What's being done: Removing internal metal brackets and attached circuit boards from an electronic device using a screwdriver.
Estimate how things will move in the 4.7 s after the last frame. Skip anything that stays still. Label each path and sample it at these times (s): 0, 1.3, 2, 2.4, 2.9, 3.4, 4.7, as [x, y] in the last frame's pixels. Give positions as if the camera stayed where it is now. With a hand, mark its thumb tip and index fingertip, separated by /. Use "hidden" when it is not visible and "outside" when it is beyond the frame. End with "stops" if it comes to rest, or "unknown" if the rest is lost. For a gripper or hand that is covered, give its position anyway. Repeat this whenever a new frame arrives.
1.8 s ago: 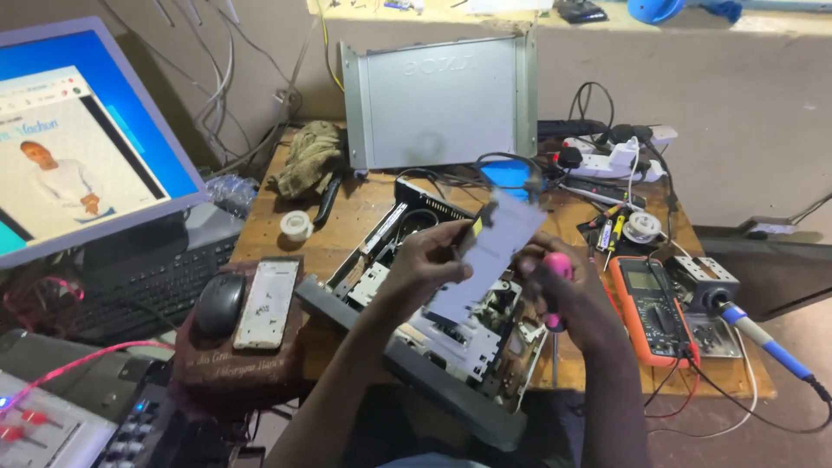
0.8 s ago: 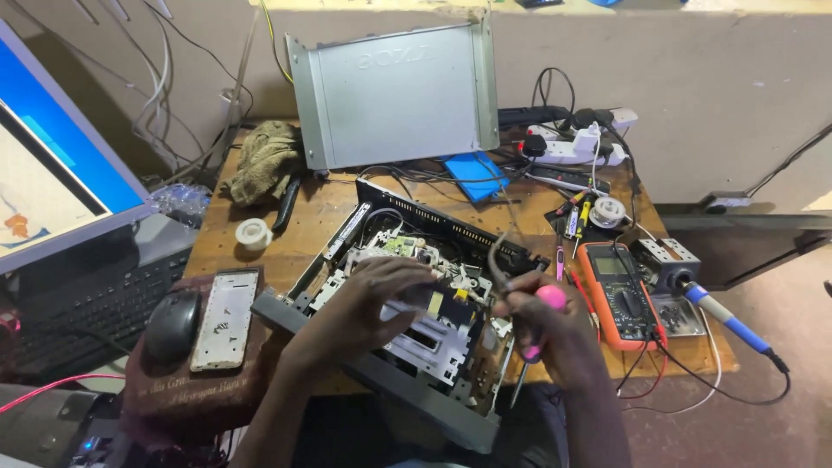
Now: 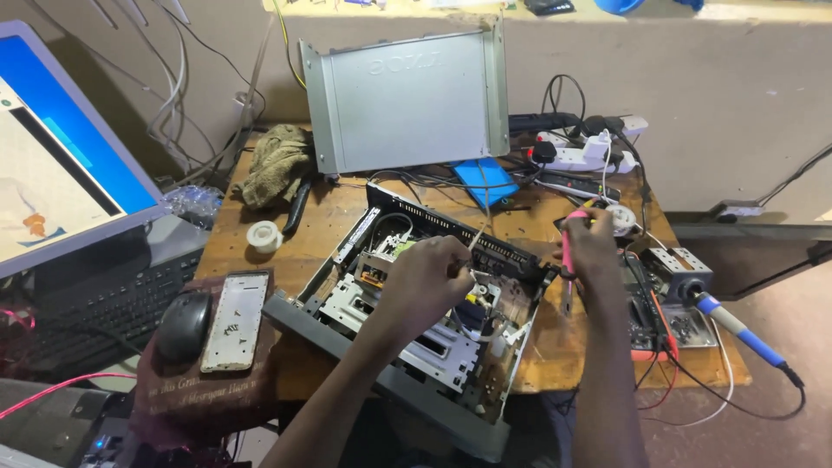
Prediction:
power supply board with perforated metal shield: [449, 302] [449, 302] [449, 302] [449, 302] [449, 302] [413, 288] [441, 259]
grey cable with yellow connector: [477, 239] [469, 260] [463, 261] [462, 258] [458, 256] [479, 258] [479, 258]
silver metal device cover: [406, 101] [411, 114] [407, 127] [406, 132] stops
left hand: [465, 276]/[472, 264] [447, 172]/[450, 164] [443, 178]/[448, 176] [440, 181]/[447, 179] [453, 207]/[457, 195] [413, 271]/[413, 265] [432, 283]/[435, 245]
right hand: [564, 227]/[579, 217] [487, 212]/[477, 214] [488, 218]/[475, 217] [487, 216]/[477, 214] [473, 254]/[480, 242] [411, 322]/[414, 266] [509, 275]/[515, 242]

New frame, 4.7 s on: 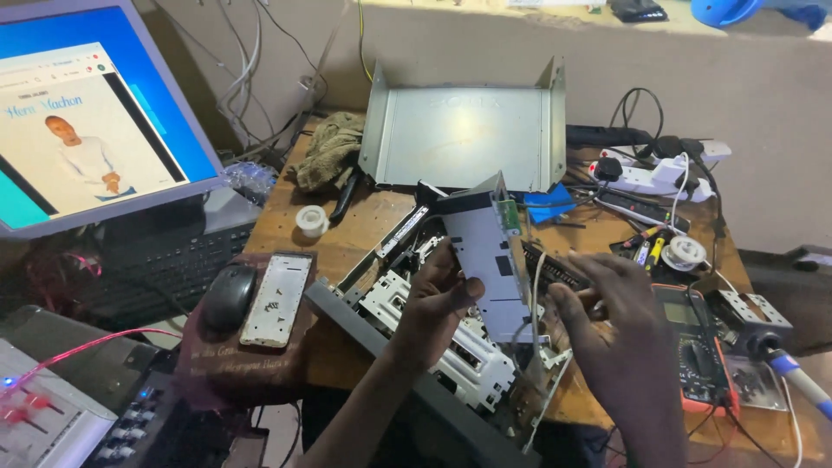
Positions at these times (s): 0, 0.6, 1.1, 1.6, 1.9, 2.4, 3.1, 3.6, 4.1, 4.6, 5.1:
power supply board with perforated metal shield: [491, 266] [469, 253] [448, 257] [448, 252] [442, 242] [439, 239] [433, 232] [452, 233] [474, 249] [477, 259] [466, 254]
grey cable with yellow connector: [538, 276] [538, 276] [538, 276] [538, 276] [538, 276] [538, 276] [538, 276] [555, 328] [566, 362] [575, 350] hidden
left hand: [478, 289]/[484, 250] [442, 260]/[457, 230] [456, 293]/[435, 220] [407, 257]/[437, 216] [383, 244]/[431, 219] [398, 235]/[418, 219] [404, 210]/[406, 224] [428, 232]/[418, 225] [448, 235]/[426, 218] [448, 241]/[422, 235] [434, 243]/[430, 220]
right hand: [558, 292]/[568, 258] [466, 307]/[493, 244] [458, 302]/[500, 242] [471, 334]/[494, 269] [466, 338]/[484, 273] [502, 329]/[513, 272] [498, 324]/[518, 272] [484, 290]/[482, 242] [541, 288]/[529, 275] [521, 309]/[527, 271] [503, 288]/[493, 237]

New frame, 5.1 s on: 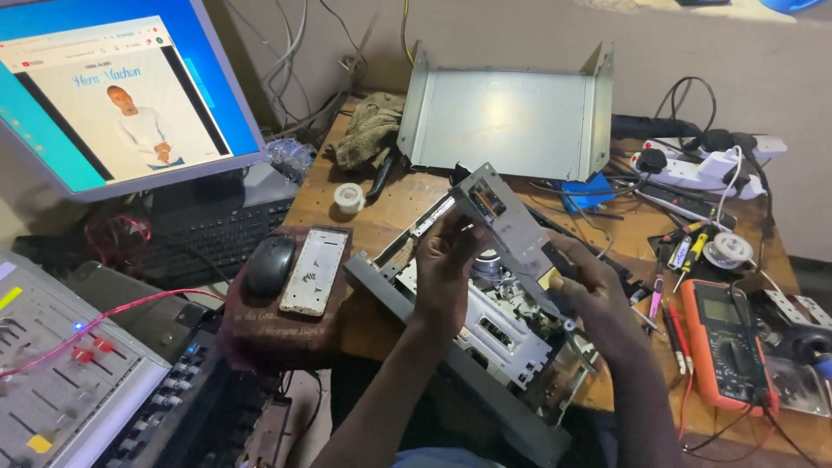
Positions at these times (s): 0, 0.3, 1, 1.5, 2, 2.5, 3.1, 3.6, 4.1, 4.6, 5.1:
power supply board with perforated metal shield: [514, 237] [514, 231] [521, 233] [527, 232] [529, 243] [501, 238] [489, 238] [462, 230] [473, 230] [495, 227] [513, 230]
grey cable with yellow connector: hidden hidden hidden hidden hidden hidden [615, 343] [599, 309] [628, 254] [617, 282] [627, 285]
left hand: [489, 222]/[481, 201] [471, 223]/[481, 197] [469, 227]/[483, 202] [476, 233]/[495, 218] [463, 241]/[484, 235] [437, 235]/[448, 219] [428, 220]/[442, 213] [408, 201]/[414, 221] [450, 185]/[455, 203] [477, 180]/[476, 179] [532, 268]/[512, 196]
right hand: [550, 272]/[541, 222] [536, 302]/[544, 222] [544, 297]/[563, 220] [554, 293]/[571, 218] [553, 284]/[574, 234] [529, 292]/[572, 217] [582, 299]/[581, 261] [646, 283]/[624, 266] [547, 285]/[547, 245] [498, 273]/[497, 260] [537, 246]/[526, 242]

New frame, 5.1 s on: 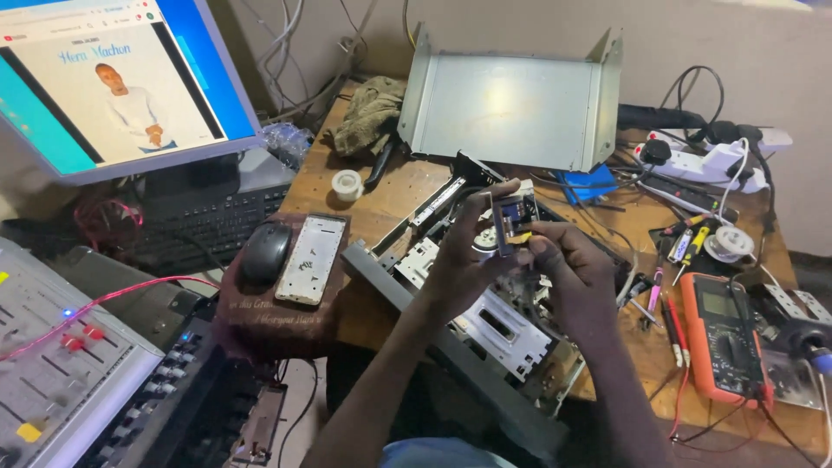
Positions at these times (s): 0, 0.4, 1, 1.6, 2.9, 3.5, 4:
power supply board with perforated metal shield: [515, 218] [522, 196] [549, 188] [560, 201] [517, 189] [494, 224] [475, 262]
grey cable with yellow connector: [629, 276] [644, 282] [563, 316] [555, 314] [622, 302] [552, 271] [568, 180]
left hand: [533, 257]/[514, 184] [539, 224]/[542, 158] [547, 173]/[578, 154] [565, 191]/[581, 205] [513, 154]/[533, 189] [444, 152]/[520, 159] [411, 193]/[459, 184]
right hand: [539, 236]/[528, 231] [539, 230]/[539, 225] [546, 208]/[545, 228] [562, 220]/[558, 237] [544, 255]/[529, 275] [567, 212]/[567, 204] [596, 141]/[599, 135]

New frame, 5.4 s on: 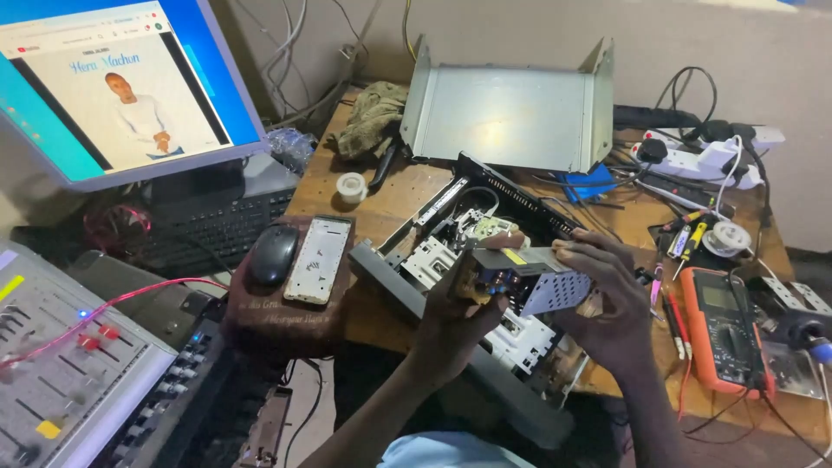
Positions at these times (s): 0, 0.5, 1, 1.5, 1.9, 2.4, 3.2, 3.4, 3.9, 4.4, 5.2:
power supply board with perforated metal shield: [536, 279] [523, 282] [527, 283] [532, 280] [531, 281] [516, 256] [500, 251] [500, 253] [497, 261] [475, 291] [483, 279]
left hand: [506, 301]/[506, 240] [502, 311]/[495, 244] [507, 314]/[495, 246] [517, 317]/[506, 245] [515, 315]/[507, 246] [465, 287]/[460, 243] [434, 249]/[446, 226] [434, 251]/[447, 225] [456, 274]/[444, 227] [440, 295]/[433, 254] [467, 261]/[439, 216]
right hand: [535, 307]/[560, 252] [535, 302]/[552, 250] [556, 305]/[559, 244] [558, 308]/[561, 244] [553, 298]/[563, 241] [566, 298]/[605, 216] [524, 304]/[568, 251] [529, 306]/[571, 254] [537, 308]/[594, 265] [538, 327]/[561, 296] [517, 325]/[518, 285]

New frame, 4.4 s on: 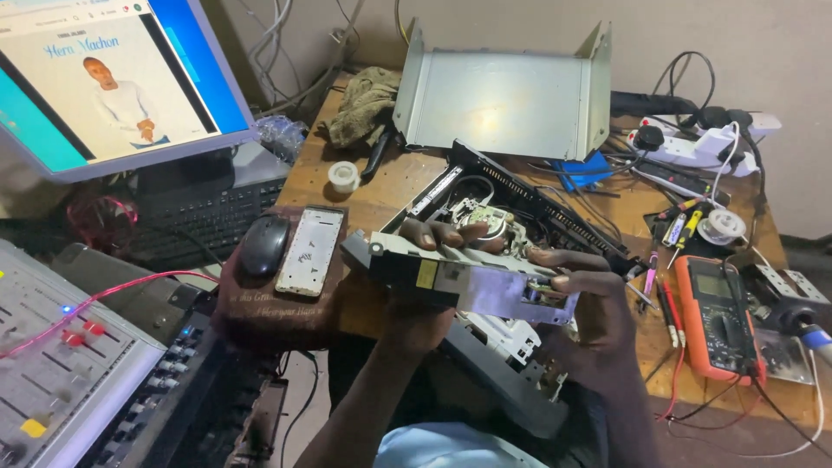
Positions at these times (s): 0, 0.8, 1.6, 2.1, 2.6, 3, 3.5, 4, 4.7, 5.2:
power supply board with perforated metal shield: [474, 283] [482, 271] [499, 268] [488, 271] [483, 276] [489, 273] stops
pink and black screwdriver: hidden hidden hidden hidden hidden hidden hidden hidden [621, 239] [563, 215]
left hand: [439, 288]/[432, 246] [466, 252]/[436, 207] [531, 244]/[541, 262] [524, 249]/[523, 248] [433, 297]/[461, 239] [430, 298]/[456, 235] [431, 301]/[460, 235] [434, 295]/[461, 232] [434, 295]/[458, 227] [459, 279]/[466, 213]
right hand: [538, 319]/[562, 288] [516, 316]/[517, 276] [520, 308]/[545, 245] [509, 316]/[526, 253] [497, 323]/[523, 261] [502, 313]/[525, 263] [676, 277]/[676, 263] [640, 289]/[626, 254] [658, 274]/[640, 259] [580, 281]/[564, 263]

